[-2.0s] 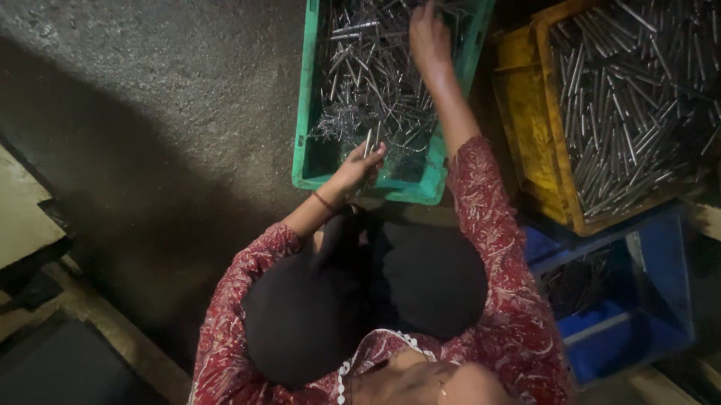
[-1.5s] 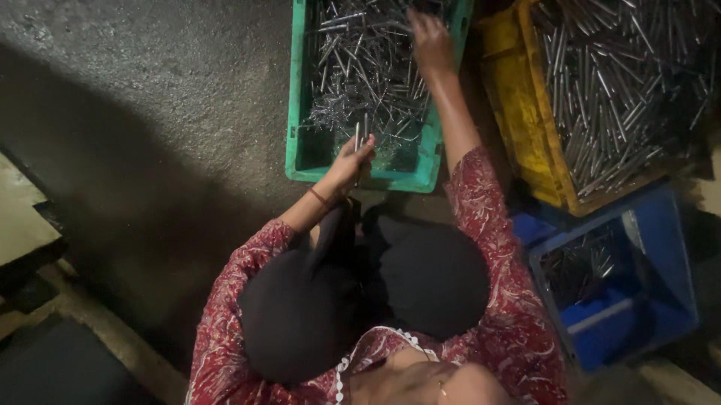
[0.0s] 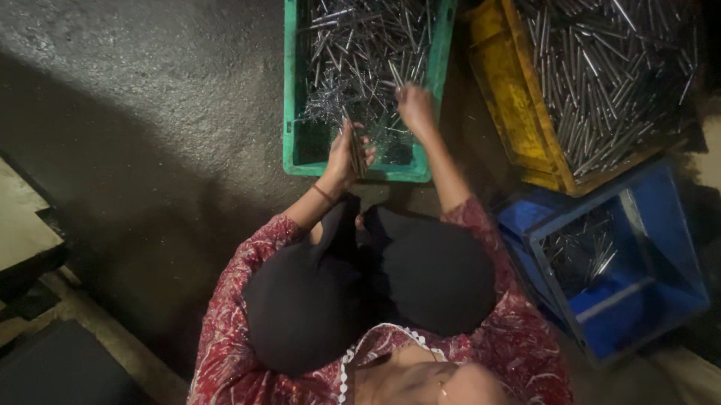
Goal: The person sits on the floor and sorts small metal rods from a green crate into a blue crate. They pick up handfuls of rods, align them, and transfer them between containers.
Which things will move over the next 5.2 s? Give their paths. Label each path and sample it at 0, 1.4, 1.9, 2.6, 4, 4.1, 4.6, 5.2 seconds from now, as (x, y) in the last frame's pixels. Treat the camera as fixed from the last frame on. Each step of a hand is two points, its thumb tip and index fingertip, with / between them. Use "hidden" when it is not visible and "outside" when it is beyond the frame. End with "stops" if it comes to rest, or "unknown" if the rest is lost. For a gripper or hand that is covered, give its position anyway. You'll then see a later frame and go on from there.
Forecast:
left hand: (344, 121)/(359, 127) (356, 122)/(359, 129) (360, 128)/(359, 130) (359, 129)/(358, 127) (360, 143)/(356, 133) (357, 140)/(355, 131) (364, 141)/(361, 137) (362, 146)/(361, 142)
right hand: (389, 87)/(396, 91) (411, 56)/(407, 64) (393, 74)/(393, 64) (386, 111)/(384, 103) (392, 93)/(391, 94) (400, 96)/(394, 97) (359, 109)/(368, 110) (373, 135)/(376, 136)

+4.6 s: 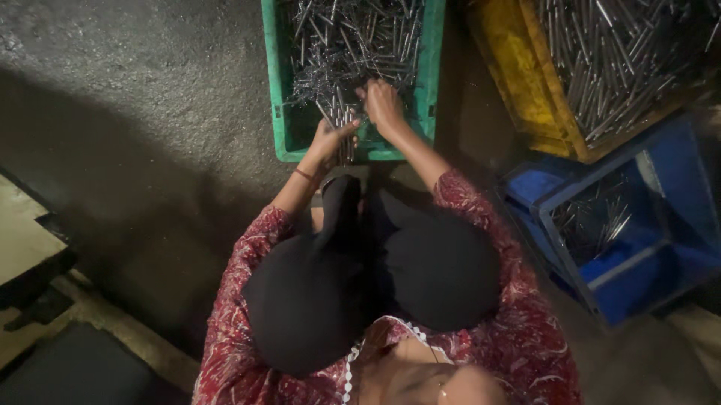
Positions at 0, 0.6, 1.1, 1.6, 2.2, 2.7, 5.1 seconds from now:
bunch of thin metal rods: (341, 128) (343, 128) (332, 136) (335, 138) (347, 116) (576, 170) hidden
left hand: (361, 118)/(358, 114) (359, 124)/(358, 119) (347, 133)/(343, 123) (345, 127)/(347, 119) (361, 127)/(357, 123) (583, 195)/(594, 146) unknown
right hand: (353, 84)/(363, 84) (370, 111)/(373, 112) (362, 33)/(357, 19) (351, 28)/(350, 30) (408, 119)/(409, 103) (439, 207)/(443, 198) (445, 181)/(444, 172)

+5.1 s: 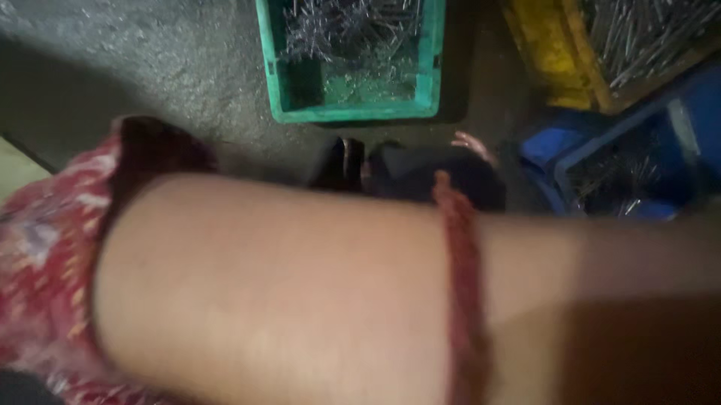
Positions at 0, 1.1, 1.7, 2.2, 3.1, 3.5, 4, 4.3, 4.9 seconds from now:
bunch of thin metal rods: hidden hidden (314, 52) (311, 32) (307, 8) (298, 21) (297, 23) (283, 31) (285, 42)
right hand: (456, 146)/(456, 137) outside outside outside outside outside outside outside outside

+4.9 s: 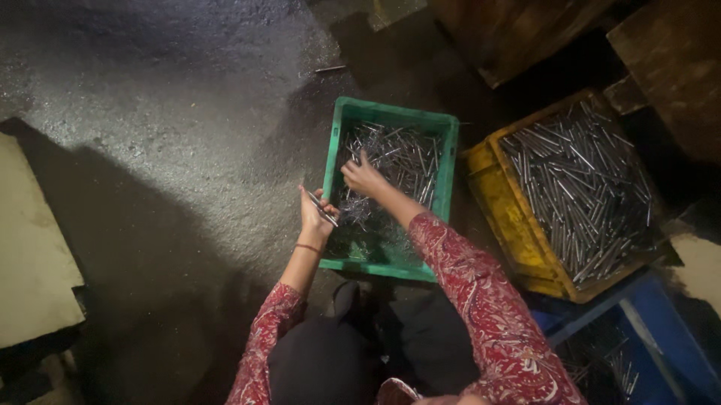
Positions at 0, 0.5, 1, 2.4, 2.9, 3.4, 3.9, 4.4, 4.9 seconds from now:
bunch of thin metal rods: (321, 209) (326, 210) (339, 195) (343, 200) (379, 190) (541, 301) outside outside outside
left hand: (295, 179)/(321, 185) (303, 177)/(324, 185) (325, 161)/(338, 162) (330, 167)/(343, 171) (387, 157)/(390, 166) (571, 293)/(569, 294) outside outside (509, 389)/(518, 393)
right hand: (343, 180)/(344, 172) (353, 166)/(358, 151) (336, 182)/(338, 176) (346, 190)/(355, 187) (363, 187)/(361, 191) (539, 289)/(527, 286) outside outside outside

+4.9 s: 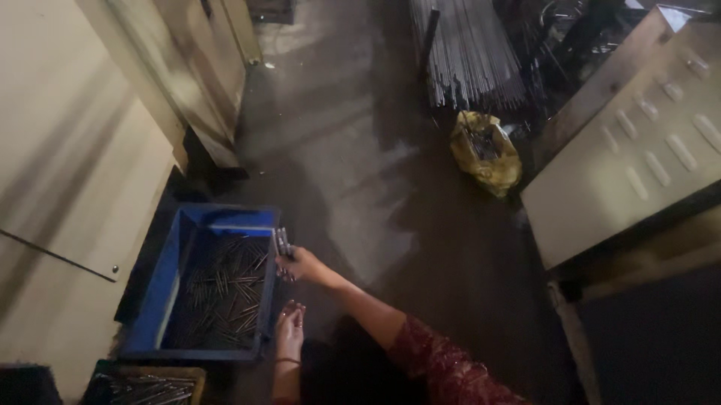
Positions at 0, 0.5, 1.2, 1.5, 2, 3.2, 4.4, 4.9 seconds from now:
bunch of thin metal rods: (283, 251) (277, 259) (264, 269) (257, 274) (263, 280) (220, 278) hidden hidden
left hand: (297, 295)/(292, 286) (260, 314)/(266, 300) (237, 341)/(242, 322) (228, 351)/(233, 330) (227, 368)/(230, 345) outside outside outside
right hand: (268, 255)/(271, 260) (269, 263)/(268, 272) (256, 274)/(256, 280) (250, 279)/(250, 285) (253, 286)/(253, 289) (199, 278)/(194, 287) outside outside

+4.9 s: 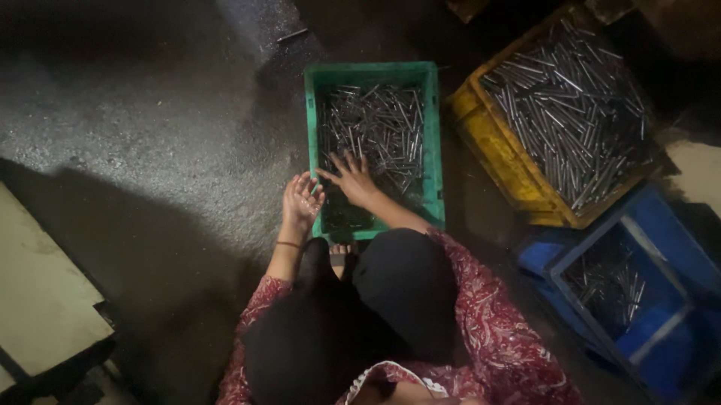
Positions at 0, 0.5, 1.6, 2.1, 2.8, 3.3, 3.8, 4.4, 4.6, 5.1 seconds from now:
tangled clump of metal shavings: (360, 174) (363, 173) (374, 201) stops
left hand: (294, 171)/(307, 168) (296, 166)/(307, 163) (288, 169)/(294, 168) (279, 178)/(285, 177) (282, 181)/(290, 181) (292, 175)/(303, 174) (301, 159)/(313, 160) (304, 163)/(316, 164) (304, 164)/(316, 165) (309, 164)/(322, 165)
right hand: (339, 190)/(307, 161) (371, 156)/(339, 152) (388, 231)/(373, 197) (354, 143)/(367, 87) (362, 116)/(361, 108) (377, 124)/(372, 120) (388, 110)/(385, 102) (390, 154)/(389, 149) (399, 163)/(398, 158) (394, 175)/(401, 153)

